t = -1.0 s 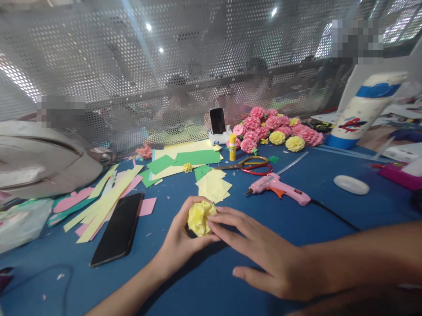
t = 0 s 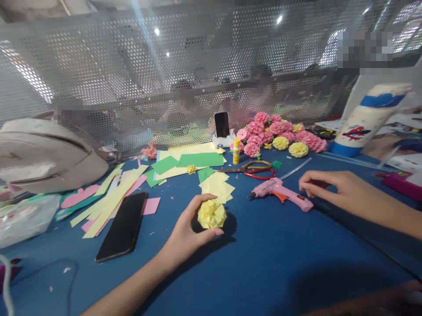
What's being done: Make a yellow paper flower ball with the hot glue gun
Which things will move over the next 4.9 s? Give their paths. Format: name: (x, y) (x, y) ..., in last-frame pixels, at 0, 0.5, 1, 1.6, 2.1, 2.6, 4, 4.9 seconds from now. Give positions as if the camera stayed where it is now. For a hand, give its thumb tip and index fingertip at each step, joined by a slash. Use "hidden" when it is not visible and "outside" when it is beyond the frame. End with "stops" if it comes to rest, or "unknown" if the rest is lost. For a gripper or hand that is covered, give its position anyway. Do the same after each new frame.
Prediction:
large yellow paper flower: (212, 214) (220, 222) (217, 214) (214, 211) (212, 212) (213, 214) (211, 216) (212, 219)
small yellow paper petal piece: (191, 169) (191, 169) (203, 165) (216, 201) (213, 205) (212, 210) hidden hidden
left hand: (225, 230)/(216, 201) (231, 243)/(223, 210) (228, 230)/(218, 204) (226, 226)/(216, 201) (223, 223)/(215, 204) (224, 226)/(216, 208) (224, 226)/(216, 206) (224, 231)/(218, 207)
right hand: (300, 185)/(301, 192) (198, 175)/(186, 168) (204, 167)/(199, 165) (219, 204)/(209, 199) (216, 206)/(212, 204) (214, 210)/(217, 210) (227, 221)/(209, 213) (226, 206)/(205, 199)

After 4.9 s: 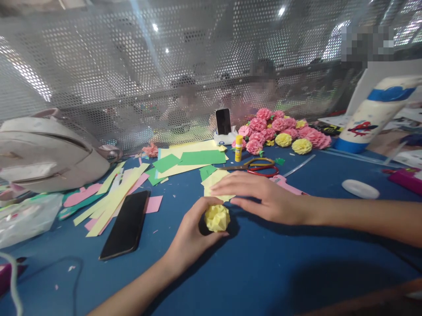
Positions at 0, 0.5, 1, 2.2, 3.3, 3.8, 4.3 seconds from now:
small yellow paper petal piece: hidden (235, 211) (249, 214) stops
pink hot glue gun: (282, 183) (282, 183) (282, 183) (266, 187) (254, 193) (255, 194) (257, 196)
left hand: (230, 230)/(222, 206) (227, 228)/(220, 203) (225, 225)/(219, 203) (225, 224)/(218, 200) (223, 223)/(219, 202) stops
right hand: (232, 206)/(211, 199) (245, 222)/(239, 221) unknown

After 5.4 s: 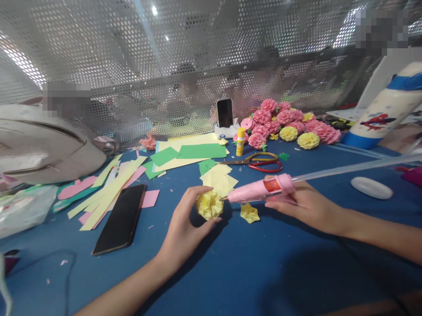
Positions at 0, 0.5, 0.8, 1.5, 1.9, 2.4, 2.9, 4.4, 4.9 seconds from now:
large yellow paper flower: (210, 205) (212, 204) (214, 203) (215, 202) (216, 203) (219, 207) (220, 205) (224, 212) (223, 211)
pink hot glue gun: (268, 188) (268, 186) (271, 183) (276, 183) (278, 182) (275, 185) (275, 195) (286, 201) (297, 190)
left hand: (218, 213)/(213, 191) (219, 213)/(212, 192) (218, 210)/(214, 190) (210, 199)/(214, 192) (209, 199)/(215, 192) (208, 199)/(218, 192) (211, 201)/(219, 192) (211, 204)/(220, 191) (211, 205)/(220, 190)
right hand: (264, 202)/(262, 204) (265, 199)/(262, 200) (267, 197)/(268, 201) (271, 197)/(269, 198) (271, 196)/(268, 194) (270, 200)/(266, 198) (272, 208)/(269, 203) (278, 211)/(286, 209) (283, 202)/(284, 201)

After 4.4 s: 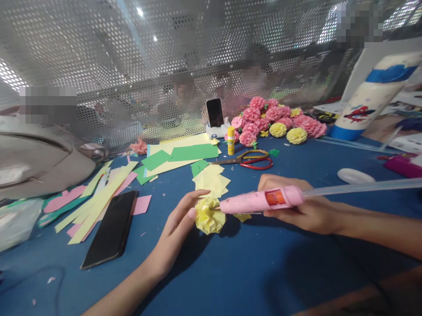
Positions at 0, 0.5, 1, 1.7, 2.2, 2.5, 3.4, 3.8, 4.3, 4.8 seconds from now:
large yellow paper flower: (210, 215) (209, 214) (205, 202) (208, 204) (205, 201) (205, 201) (203, 200) (204, 201) (208, 207) (213, 213)
pink hot glue gun: (269, 199) (278, 188) (280, 188) (274, 195) (277, 186) (272, 191) (270, 179) (272, 178) (274, 179) (276, 183)
left hand: (196, 209)/(207, 193) (196, 209)/(206, 193) (206, 216)/(199, 188) (209, 222)/(198, 193) (206, 217)/(195, 190) (207, 218)/(195, 189) (201, 211)/(195, 188) (197, 210)/(197, 191) (197, 210)/(204, 196) (202, 210)/(211, 199)
right hand: (262, 211)/(270, 208) (266, 201)/(268, 200) (268, 204)/(265, 201) (266, 211)/(269, 211) (268, 203)/(272, 203) (265, 206)/(267, 203) (265, 194)/(263, 192) (265, 193)/(262, 188) (266, 195)/(259, 187) (267, 198)/(261, 191)

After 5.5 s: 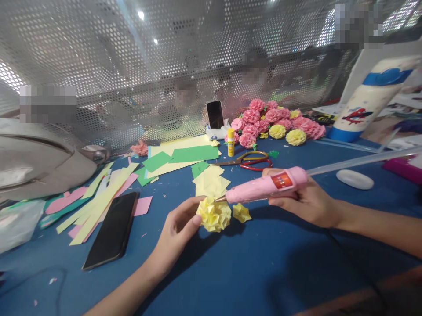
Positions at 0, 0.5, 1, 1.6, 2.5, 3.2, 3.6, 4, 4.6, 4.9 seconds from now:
large yellow paper flower: (214, 214) (210, 210) (206, 205) (211, 208) (209, 207) (204, 203) (206, 204) (202, 203) (191, 194) (194, 194)
pink hot glue gun: (274, 184) (276, 180) (278, 185) (275, 193) (278, 190) (270, 179) (266, 173) (266, 173) (265, 162) (278, 166)
left hand: (203, 212)/(211, 200) (199, 213)/(205, 197) (208, 219)/(201, 188) (212, 225)/(207, 193) (210, 223)/(205, 192) (206, 218)/(200, 190) (207, 219)/(201, 190) (205, 218)/(196, 190) (194, 204)/(184, 183) (196, 205)/(187, 185)
right hand: (266, 200)/(256, 193) (267, 195)/(260, 190) (268, 200)/(262, 192) (266, 206)/(275, 206) (267, 202)/(268, 201) unknown

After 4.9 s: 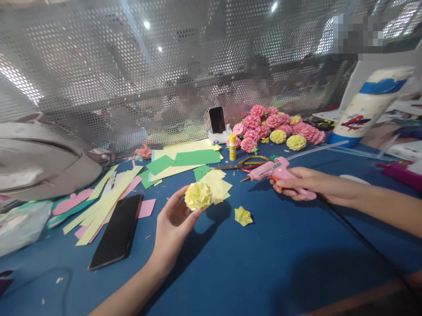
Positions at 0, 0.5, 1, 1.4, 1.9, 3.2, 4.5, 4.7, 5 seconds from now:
large yellow paper flower: (198, 197) (202, 200) (202, 200) (200, 201) (200, 202) (209, 210) (204, 210) stops
small yellow paper petal piece: (243, 217) (243, 217) (243, 217) (241, 220) (247, 212) (211, 202) (205, 206) stops
pink hot glue gun: (277, 171) (275, 174) (267, 176) stops
left hand: (201, 207)/(192, 188) (206, 212)/(198, 190) (206, 212)/(197, 190) (203, 213)/(194, 190) (205, 213)/(196, 191) (213, 224)/(205, 195) (210, 223)/(200, 195) (210, 225)/(200, 196) (211, 227)/(200, 197)
right hand: (275, 180)/(279, 191) (274, 176)/(289, 193) (262, 195)/(259, 187) (244, 220)/(240, 221) (252, 210)/(249, 215) (223, 204)/(218, 208) (217, 206)/(215, 213) stops

